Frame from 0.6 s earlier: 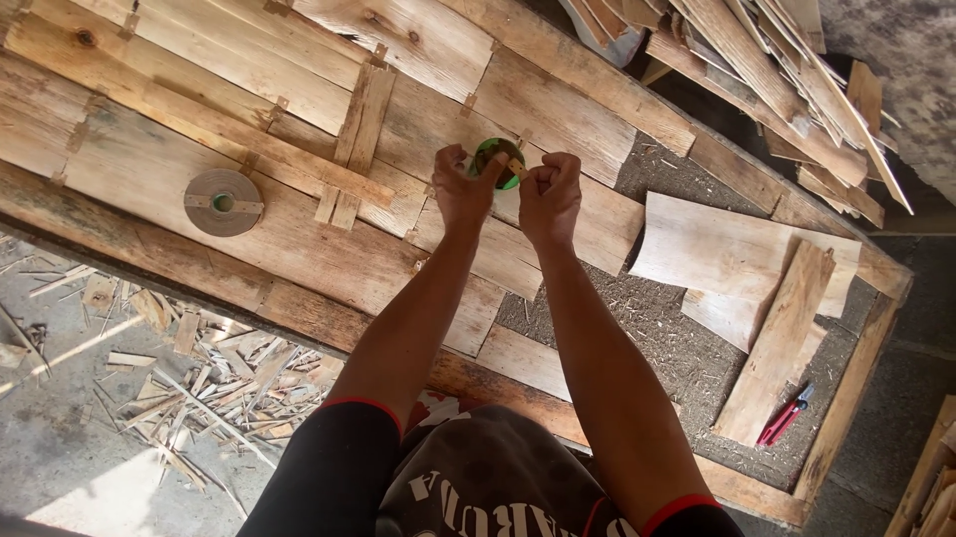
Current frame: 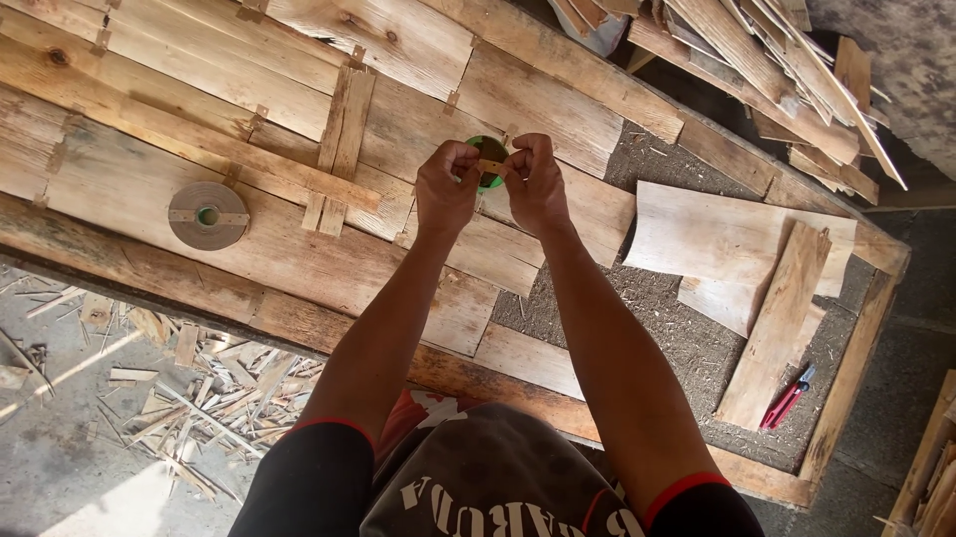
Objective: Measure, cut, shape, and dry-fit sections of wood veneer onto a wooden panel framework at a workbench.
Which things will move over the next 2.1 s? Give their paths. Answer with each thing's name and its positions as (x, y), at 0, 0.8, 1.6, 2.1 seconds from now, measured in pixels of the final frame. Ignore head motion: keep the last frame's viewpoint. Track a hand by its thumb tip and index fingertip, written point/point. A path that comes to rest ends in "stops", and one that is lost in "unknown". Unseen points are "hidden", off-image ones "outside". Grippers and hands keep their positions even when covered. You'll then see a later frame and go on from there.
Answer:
small strip of brown paper tape: (490, 167) (477, 169) (497, 248) (533, 343)
left hand: (480, 162)/(476, 153) (474, 167)/(462, 153) (487, 247)/(476, 229) (529, 344)/(522, 322)
right hand: (505, 169)/(517, 144) (487, 162)/(499, 169) (509, 245)/(508, 246) (541, 343)/(538, 344)

